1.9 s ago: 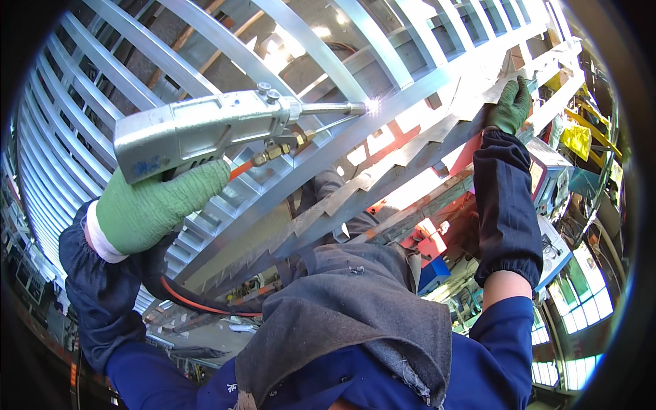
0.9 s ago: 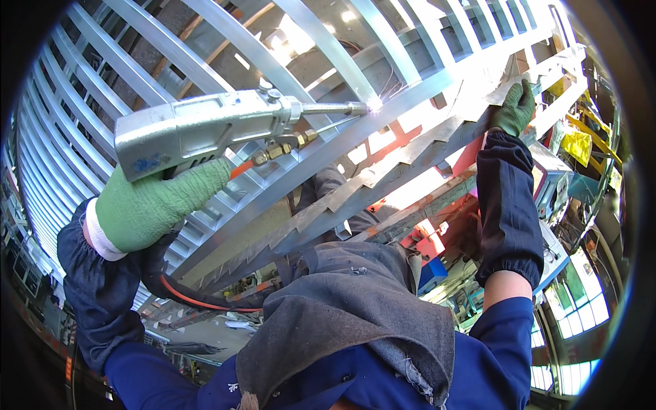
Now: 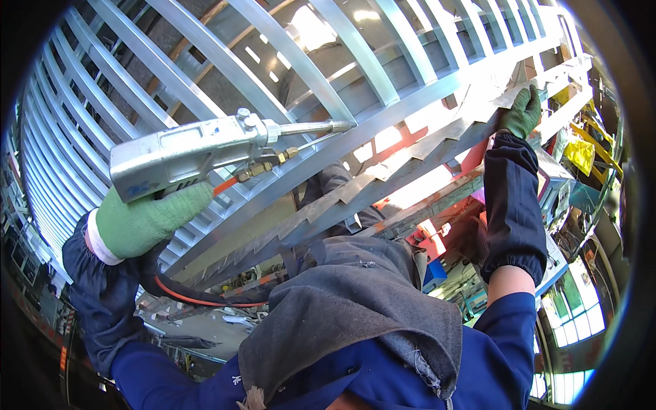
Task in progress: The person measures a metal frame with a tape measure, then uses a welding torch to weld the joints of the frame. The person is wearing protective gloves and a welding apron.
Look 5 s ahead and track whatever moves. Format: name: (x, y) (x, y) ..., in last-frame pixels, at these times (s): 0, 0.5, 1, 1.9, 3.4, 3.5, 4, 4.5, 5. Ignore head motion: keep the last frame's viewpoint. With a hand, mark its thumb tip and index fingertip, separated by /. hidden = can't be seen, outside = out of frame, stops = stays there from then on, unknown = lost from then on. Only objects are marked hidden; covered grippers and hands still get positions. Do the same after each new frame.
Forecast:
silver handheld welding torch: (199, 150) (199, 148) (199, 148) (194, 156) (175, 188) (176, 185) (181, 186) (174, 189) (167, 202)
left hand: (203, 188)/(204, 174) (205, 188)/(206, 169) (204, 190)/(207, 168) (200, 196)/(202, 182) (182, 233)/(184, 195) (183, 233)/(184, 200) (187, 229)/(186, 201) (184, 234)/(187, 188) (177, 248)/(179, 203)

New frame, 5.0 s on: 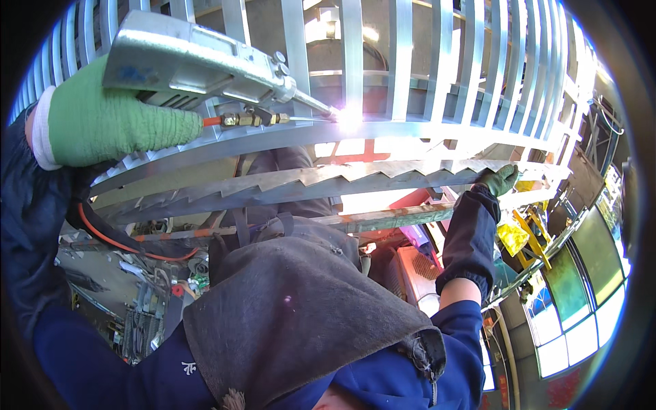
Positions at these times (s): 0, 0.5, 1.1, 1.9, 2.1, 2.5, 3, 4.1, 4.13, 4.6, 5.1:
silver handheld welding torch: (210, 70) (171, 83) (86, 155) (91, 161) (92, 159) (89, 162) (89, 163) (89, 171) stops
left hand: (191, 133)/(211, 83) (172, 146)/(156, 136) (88, 197)/(94, 184) (91, 191)/(98, 185) (91, 190)/(98, 185) (89, 193)/(96, 184) (88, 192)/(95, 187) (91, 201)/(96, 194) stops
right hand: (514, 166)/(516, 163) (507, 186)/(505, 176) (367, 116)/(372, 113) (372, 106)/(349, 105) (375, 107)/(351, 106) (369, 107)/(355, 108) (360, 124)/(354, 115) (362, 117)/(365, 116) (362, 117)/(366, 116) (426, 111)/(428, 110) (367, 117)/(365, 111)

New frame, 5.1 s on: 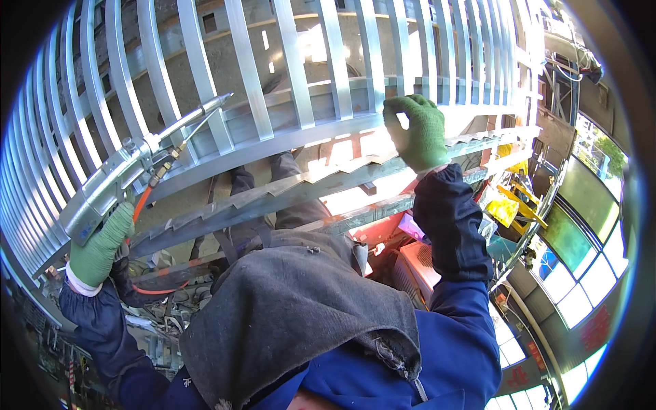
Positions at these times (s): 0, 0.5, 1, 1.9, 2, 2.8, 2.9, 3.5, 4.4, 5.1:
silver handheld welding torch: (120, 174) (118, 179) (124, 173) (107, 177) (97, 181) (222, 78) (245, 78) (257, 67) (256, 69) (250, 71)
left hand: (124, 209)/(124, 205) (121, 211)/(122, 206) (126, 206)/(127, 201) (110, 211)/(115, 208) (100, 218)/(106, 214) (189, 139)/(204, 99) (233, 122)/(240, 98) (251, 100)/(243, 93) (245, 100)/(244, 91) (243, 105)/(244, 90)
right hand: (390, 111)/(388, 107) (422, 104)/(421, 105) (373, 116)/(373, 121) (367, 114)/(384, 106) (392, 105)/(398, 101) (427, 133)/(431, 126) stops

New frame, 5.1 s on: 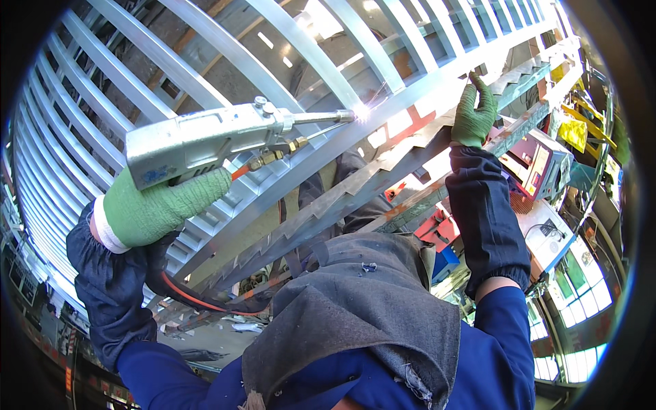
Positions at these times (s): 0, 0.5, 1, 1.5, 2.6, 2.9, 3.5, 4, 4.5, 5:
silver handheld welding torch: (213, 138) (209, 144) (179, 174) (186, 174) (181, 179) (179, 184) (177, 189) (161, 214) stops
left hand: (221, 182)/(223, 154) (216, 189)/(220, 155) (187, 218)/(188, 182) (192, 223)/(198, 183) (190, 223)/(192, 187) (189, 223)/(190, 192) (186, 233)/(188, 192) (172, 250)/(171, 223) stops

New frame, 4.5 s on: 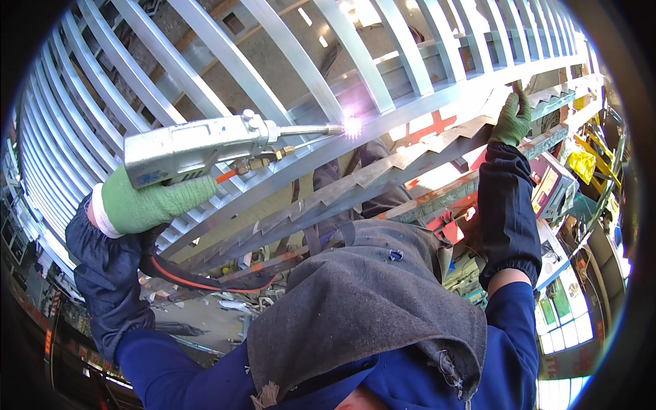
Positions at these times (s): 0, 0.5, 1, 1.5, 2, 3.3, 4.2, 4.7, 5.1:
silver handheld welding torch: (204, 146) (203, 147) (201, 151) (198, 155) (192, 174) outside (94, 174) stops
left hand: (209, 193)/(212, 159) (209, 194)/(211, 161) (207, 198)/(209, 162) (204, 199)/(207, 162) (202, 223)/(202, 173) outside (105, 187)/(111, 182) (111, 182)/(115, 180) (109, 188)/(114, 185)
right hand: (514, 93)/(514, 85) (515, 93)/(514, 83) (515, 92)/(514, 82) (515, 93)/(515, 82) (514, 92)/(514, 82) (439, 128)/(460, 122) (424, 124)/(457, 127) stops

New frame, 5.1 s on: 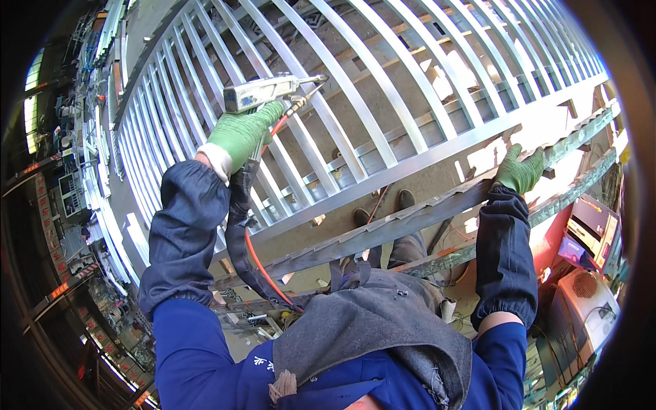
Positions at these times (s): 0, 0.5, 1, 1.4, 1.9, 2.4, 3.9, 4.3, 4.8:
silver handheld welding torch: (270, 91) (269, 105) (362, 115) (363, 116) (363, 115) (362, 116) (326, 130) stops
left hand: (280, 107)/(278, 114) (267, 124)/(268, 135) (360, 138)/(354, 144) (364, 138)/(360, 138) (365, 136)/(358, 141) (363, 138)/(356, 142) (329, 152)/(326, 152) stops

